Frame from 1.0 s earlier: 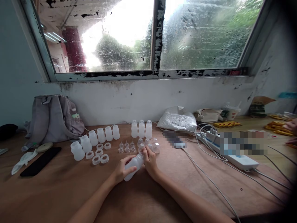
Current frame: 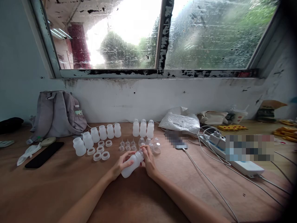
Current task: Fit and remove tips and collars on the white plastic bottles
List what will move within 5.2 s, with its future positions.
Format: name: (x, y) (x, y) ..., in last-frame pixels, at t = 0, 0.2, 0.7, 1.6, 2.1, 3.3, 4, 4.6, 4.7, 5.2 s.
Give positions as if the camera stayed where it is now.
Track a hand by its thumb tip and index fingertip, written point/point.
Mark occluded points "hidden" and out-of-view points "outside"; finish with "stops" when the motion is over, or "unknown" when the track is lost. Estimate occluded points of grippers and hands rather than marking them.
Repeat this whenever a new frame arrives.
white plastic baby bottle: (131, 165) (131, 162) (129, 153) (128, 141) (128, 131) stops
white screw collar ring: (105, 155) (105, 155) (105, 155) (105, 155) hidden (105, 155) (120, 145) (128, 153) (129, 152) (131, 153)
left hand: (134, 161)/(136, 153) (132, 156)/(134, 152) (131, 156)/(126, 143) (130, 129)/(129, 126) (132, 121)/(131, 120) (108, 159)/(107, 154) (118, 144)/(123, 145) (129, 152)/(132, 151) (130, 152)/(133, 153) (128, 155)/(129, 151)
right hand: (144, 149)/(141, 150) (143, 148)/(141, 147) (139, 151)/(138, 151) (139, 153)/(138, 153) (140, 154)/(139, 153) (136, 154)/(132, 150) (136, 151)/(134, 149) (132, 154)/(132, 148) (132, 154)/(131, 150) (133, 151)/(134, 150)

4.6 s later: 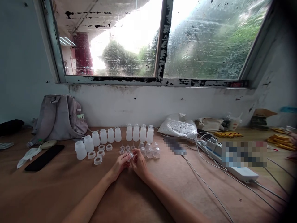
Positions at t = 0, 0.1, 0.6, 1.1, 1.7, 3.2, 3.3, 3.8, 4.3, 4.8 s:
white plastic baby bottle: (118, 134) (118, 134) (118, 134) (118, 134) (118, 134) (118, 134) (118, 134) (119, 136) (124, 156) (128, 155)
white screw collar ring: (130, 156) (131, 156) (132, 156) (133, 157) (131, 158) (126, 156) (130, 151) (130, 150) (133, 151) (137, 148)
clear silicone bottle tip: (132, 156) (132, 156) (132, 156) (132, 157) (130, 159) (128, 158) (132, 154) (132, 153) (135, 151) (141, 146)
left hand: (130, 156)/(133, 155) (131, 156)/(134, 157) (129, 159)/(130, 155) (128, 163)/(130, 156) (129, 161)/(128, 160) (123, 144)/(125, 146) (121, 137)/(121, 135) (120, 133)/(120, 132) (128, 154)/(123, 143) (130, 160)/(129, 148)
right hand: (132, 158)/(133, 152) (133, 158)/(132, 154) (134, 155)/(135, 155) (134, 156)/(135, 156) (133, 159)/(131, 157) (130, 159)/(130, 162) (133, 156)/(134, 159) (133, 155)/(133, 158) (139, 150)/(136, 151) (144, 146)/(141, 146)

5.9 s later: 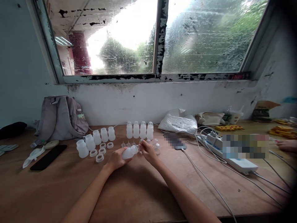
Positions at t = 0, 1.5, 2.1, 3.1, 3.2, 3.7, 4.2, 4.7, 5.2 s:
white plastic baby bottle: (129, 153) (130, 156) (130, 154) (127, 150) (128, 150) (129, 151) (128, 152) (128, 154) (134, 149)
clear dome bottle cap: hidden hidden hidden (143, 139) (142, 140) (139, 145) (137, 147) (138, 149) (139, 142)
left hand: (130, 159)/(130, 149) (136, 155)/(136, 153) (135, 156)/(134, 149) (130, 152)/(127, 148) (130, 153)/(127, 148) (131, 155)/(129, 149) (130, 156)/(128, 150) (131, 157)/(128, 152) (135, 154)/(133, 146)
right hand: (140, 145)/(141, 149) (135, 146)/(135, 147) (135, 147)/(133, 143) (148, 138)/(148, 135) (147, 138)/(146, 135) (142, 140)/(142, 143) (140, 143)/(138, 144) (139, 144)/(137, 146) (140, 140)/(137, 138)

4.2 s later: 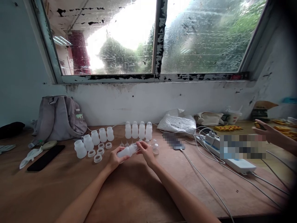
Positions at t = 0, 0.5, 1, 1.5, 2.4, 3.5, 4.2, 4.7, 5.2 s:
white plastic baby bottle: (126, 152) (127, 154) (132, 149) (132, 152) (122, 132) stops
white screw collar ring: (132, 149) (133, 150) (136, 144) (131, 145) (121, 127) stops
white screw collar ring: (108, 145) (108, 145) (108, 145) (108, 145) (108, 145) hidden (117, 144) (125, 154) (127, 158)
clear silicone bottle tip: hidden hidden hidden hidden (128, 149) (128, 149) (127, 150) (128, 155) (127, 157)
clear dome bottle cap: (135, 147) (136, 149) (137, 142) (131, 141) (120, 124) stops
left hand: (129, 156)/(126, 150) (130, 157)/(127, 152) (133, 155)/(132, 146) (134, 153)/(128, 142) (122, 127)/(120, 122) (112, 147)/(111, 143) (119, 147)/(118, 142) (127, 157)/(127, 152) (129, 156)/(127, 155)
right hand: (138, 143)/(136, 144) (138, 144)/(136, 146) (138, 140)/(135, 138) (142, 139)/(138, 140) (139, 149)/(137, 148) (126, 159)/(125, 151) (128, 159)/(127, 155) (131, 156)/(130, 161) (133, 152)/(133, 157)

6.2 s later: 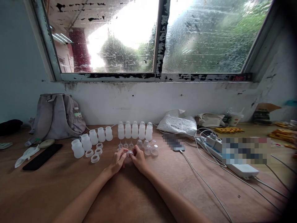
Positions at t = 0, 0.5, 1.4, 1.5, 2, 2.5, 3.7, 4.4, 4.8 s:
white plastic baby bottle: (109, 133) (109, 133) (109, 133) (110, 133) (116, 148) (124, 151) (124, 154) (127, 154) (127, 152)
white screw collar ring: (129, 154) (130, 154) (125, 150) (126, 150) (130, 146) (130, 148) (131, 151) (132, 148) (131, 147)
clear silicone bottle tip: (129, 154) (130, 154) (128, 151) (128, 151) (133, 146) (134, 147) (134, 150) (134, 147) (134, 144)
left hand: (126, 153)/(130, 152) (129, 157)/(130, 153) (110, 135)/(108, 128) (110, 132)/(108, 126) (120, 147)/(120, 144) (126, 156)/(125, 145) (125, 159)/(126, 148) (131, 157)/(130, 147) (130, 156)/(128, 146)
right hand: (131, 154)/(133, 153) (133, 154)/(133, 153) (132, 151)/(131, 154) (132, 152)/(131, 154) (136, 147)/(135, 149) (137, 147)/(134, 147) (134, 147)/(135, 153) (132, 149)/(130, 144) (137, 145)/(136, 140)

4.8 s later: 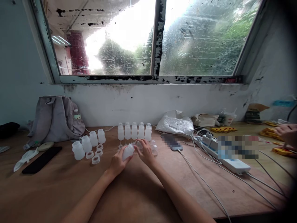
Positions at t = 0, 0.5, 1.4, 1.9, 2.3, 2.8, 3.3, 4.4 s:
white plastic baby bottle: (128, 152) (127, 153) (128, 154) (129, 162) (129, 163) (129, 163) (125, 150) hidden
white screw collar ring: (131, 147) (131, 148) (134, 149) (135, 160) (136, 162) (136, 162) (130, 144) hidden
clear dome bottle cap: hidden (145, 151) (137, 147) (139, 159) (140, 161) (139, 161) (133, 143) hidden
left hand: (130, 156)/(128, 146) (127, 157)/(128, 147) (129, 160)/(129, 148) (130, 169)/(131, 156) (131, 171)/(132, 158) (131, 171)/(132, 158) (128, 159)/(127, 147) unknown
right hand: (137, 145)/(136, 140) (145, 146)/(144, 146) (139, 144)/(140, 148) (139, 143)/(134, 155) (138, 144)/(135, 156) (135, 145)/(135, 156) (141, 142)/(136, 149) (137, 146)/(134, 154)

